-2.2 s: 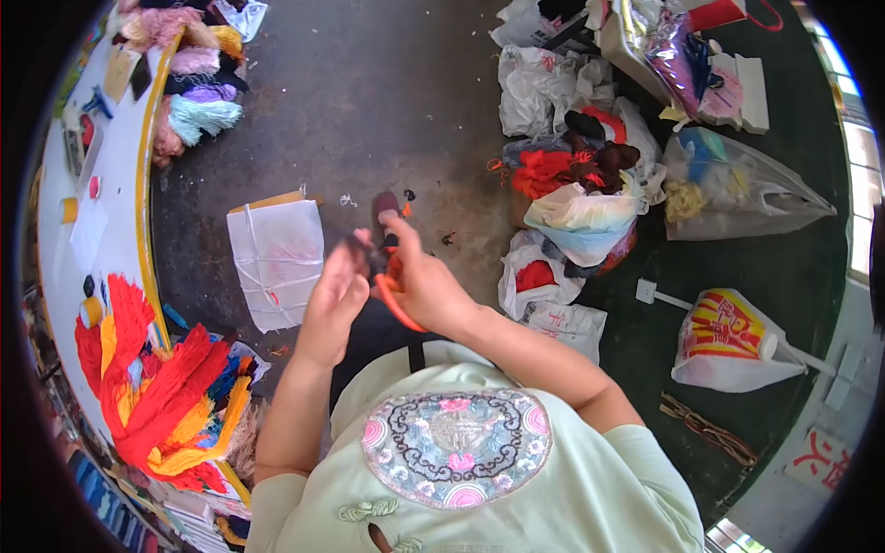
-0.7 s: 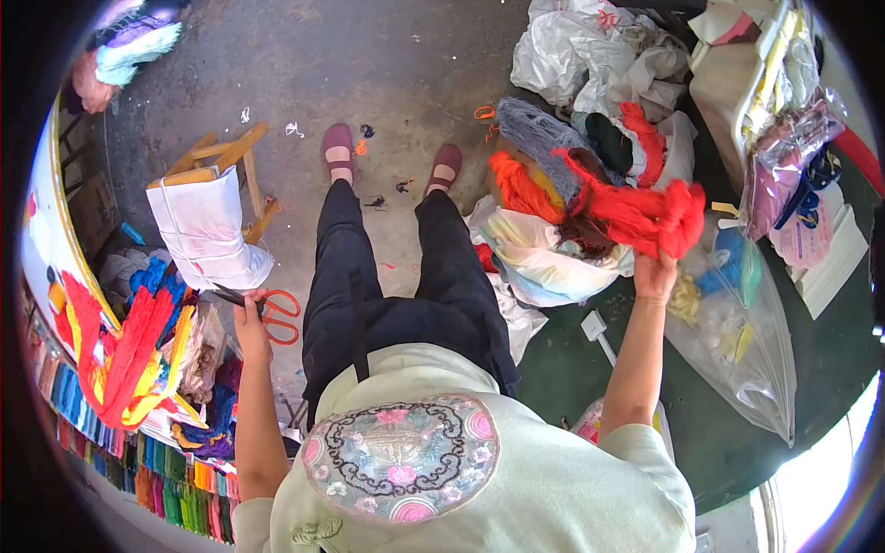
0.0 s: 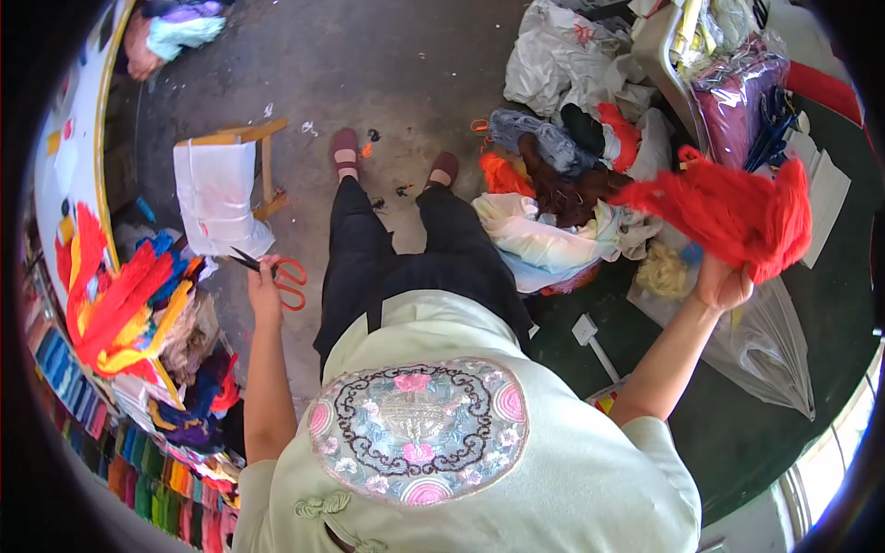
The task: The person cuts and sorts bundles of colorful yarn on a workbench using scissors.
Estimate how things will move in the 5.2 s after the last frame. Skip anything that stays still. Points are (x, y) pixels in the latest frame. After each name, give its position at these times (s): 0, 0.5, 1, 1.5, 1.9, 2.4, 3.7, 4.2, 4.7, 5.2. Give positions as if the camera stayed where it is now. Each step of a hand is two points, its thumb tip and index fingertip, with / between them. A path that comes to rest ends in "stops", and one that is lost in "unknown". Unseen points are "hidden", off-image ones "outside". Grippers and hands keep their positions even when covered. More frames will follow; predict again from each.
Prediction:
orange-handled scissors: (271, 275) (271, 360) (276, 425) (244, 419) (219, 413) (90, 418) hidden hidden hidden (96, 461)
knotted red yarn bundle: (727, 210) (478, 195) (174, 376) (98, 419) (95, 341) stops
red yarn skein: hidden hidden hidden hidden (59, 329) (59, 329) (57, 271) (44, 326) hidden (134, 500)
left hand: (262, 264)/(267, 258) (260, 355)/(264, 349) (265, 424)/(270, 419) (290, 415)/(294, 412) (217, 414)/(216, 410) (90, 426)/(86, 421) (59, 269)/(55, 259) unknown
right hand: (752, 271)/(762, 224) (540, 277)/(541, 195) (174, 418)/(160, 384) (83, 436)/(82, 430) (85, 358)/(80, 340) (96, 409)/(85, 408) unknown

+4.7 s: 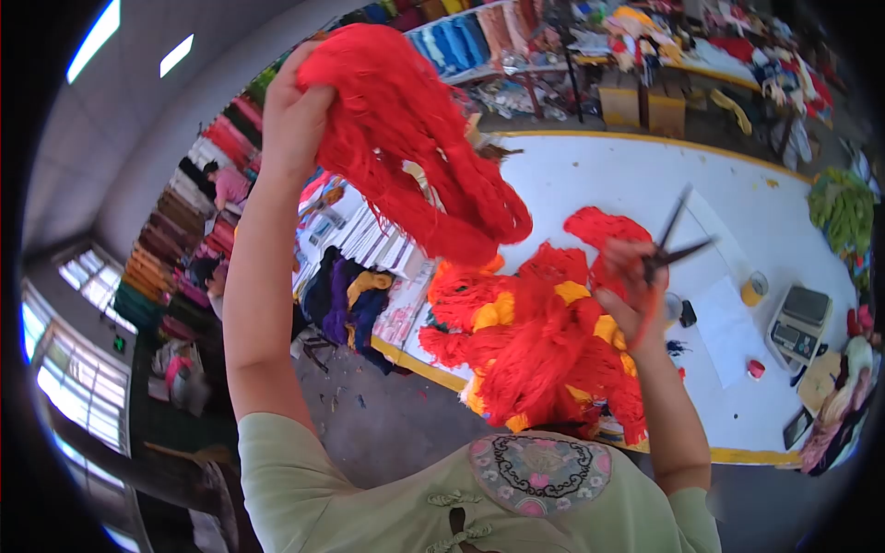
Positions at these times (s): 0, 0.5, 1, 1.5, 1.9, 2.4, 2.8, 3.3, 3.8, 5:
orange-handled scissors: (654, 265) (362, 331) (178, 309) (347, 382) (362, 438) (367, 429) (387, 405) (394, 406) (439, 360) (392, 423)
red yarn skein: (408, 145) (270, 375) (185, 393) (284, 425) (299, 417) (306, 419) (315, 409) (322, 406) (336, 404) (328, 425)
left hand: (335, 78)/(345, 48) (205, 322)/(203, 307) (160, 408)/(151, 405) (251, 403)/(270, 358) (277, 383)/(302, 352) (284, 382)/(327, 351) (288, 401)/(332, 355) (391, 418)/(371, 357) (280, 351)/(297, 319) (306, 397)/(331, 409)
right hand: (593, 297)/(625, 249) (349, 358)/(350, 324) (196, 344)/(188, 306) (342, 401)/(341, 379) (358, 456)/(361, 440) (360, 449)/(365, 432) (380, 421)/(382, 400) (371, 438)/(385, 366) (420, 375)/(427, 344) (381, 438)/(390, 433)

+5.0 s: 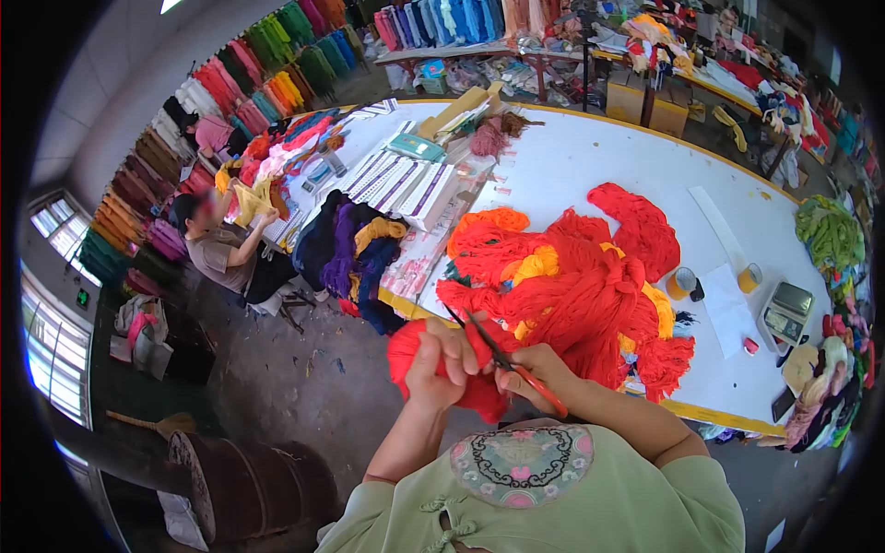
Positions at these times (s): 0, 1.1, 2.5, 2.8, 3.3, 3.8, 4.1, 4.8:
orange-handled scissors: (503, 362) (491, 365) (508, 339) (500, 359) (492, 370) (491, 348) (572, 318) (503, 362)
red yarn skein: (442, 366) (449, 369) (487, 345) (471, 339) (473, 338) (484, 334) (502, 332) (425, 344)
left hand: (412, 329)/(447, 343) (431, 354)/(455, 368) (486, 377)/(476, 316) (347, 332)/(402, 286) (364, 322)/(418, 288) (489, 370)/(479, 303) (462, 389)/(442, 312) (345, 370)/(412, 314)
right hand: (496, 380)/(492, 377) (486, 378)/(489, 391) (483, 390)/(485, 303) (487, 405)/(480, 336) (482, 396)/(484, 374) (461, 405)/(476, 308) (540, 368)/(550, 292) (490, 390)/(491, 356)

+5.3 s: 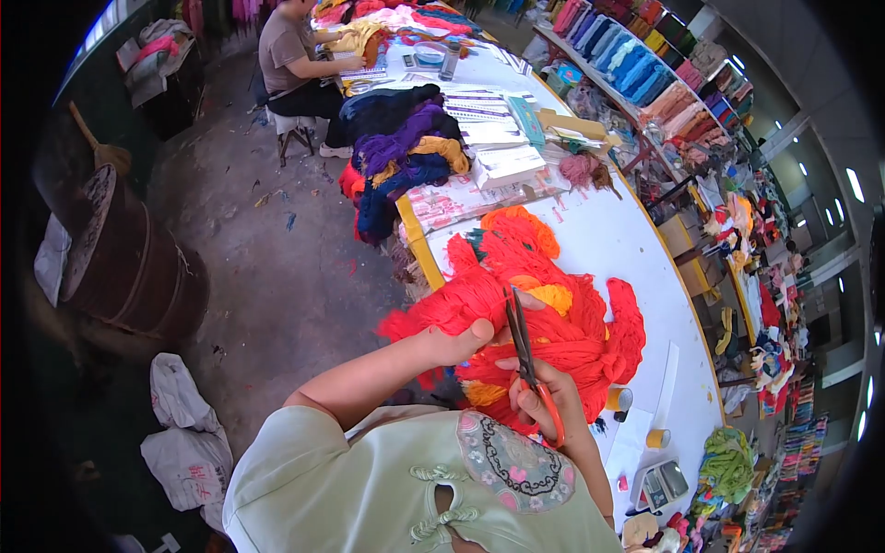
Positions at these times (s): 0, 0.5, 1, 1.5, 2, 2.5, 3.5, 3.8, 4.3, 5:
orange-handled scissors: (530, 373) (574, 365) (641, 439) (661, 438) (663, 339) (645, 307) (825, 206) (826, 185) (813, 217) (611, 422)
red yarn skein: (456, 311) (479, 349) (542, 374) (546, 358) (535, 343) stops
red yarn skein: (625, 329) (625, 329) (625, 329) (625, 329) (631, 334) (610, 335) (731, 246) (679, 197) (675, 193) (519, 195)
left hand: (479, 329)/(537, 302) (502, 278)/(565, 295) (574, 320)/(575, 301) (608, 335)/(611, 320) (617, 366)/(623, 349) (612, 358)/(616, 342) (649, 277)/(645, 229) (595, 183)/(605, 161) (585, 111)/(598, 97) (647, 60)/(655, 65)
right hand: (517, 392)/(504, 363) (527, 388)/(553, 336) (618, 448)/(635, 423) (649, 428)/(663, 425) (656, 345)/(664, 339) (641, 314)/(646, 308) (805, 211)/(812, 176) (799, 191)/(811, 159) (793, 221)/(804, 190) (605, 416)/(610, 418)

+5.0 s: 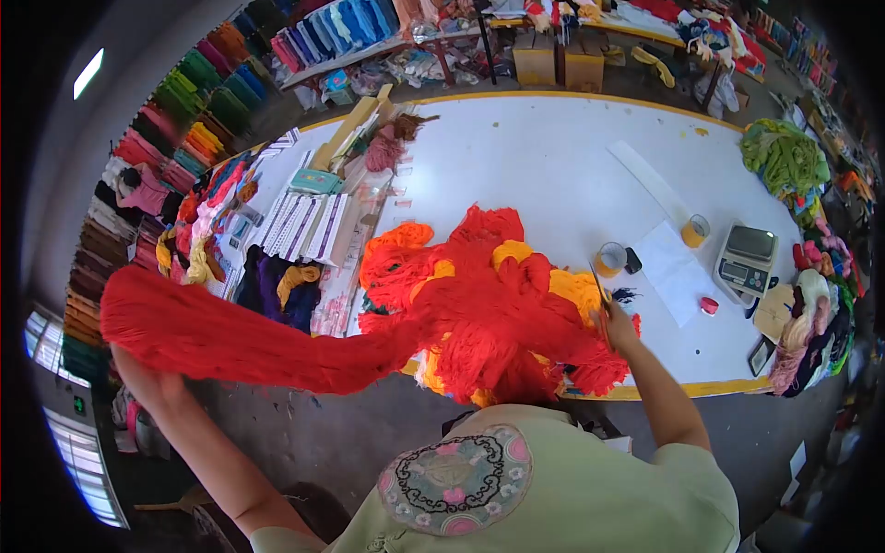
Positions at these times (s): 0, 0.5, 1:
orange-handled scissors: (606, 307) (607, 348) (607, 348)
red yarn skein: (256, 343) (218, 281) (219, 306)
right hand: (590, 313)/(601, 304) (550, 282)/(553, 259) (500, 182)/(498, 191)

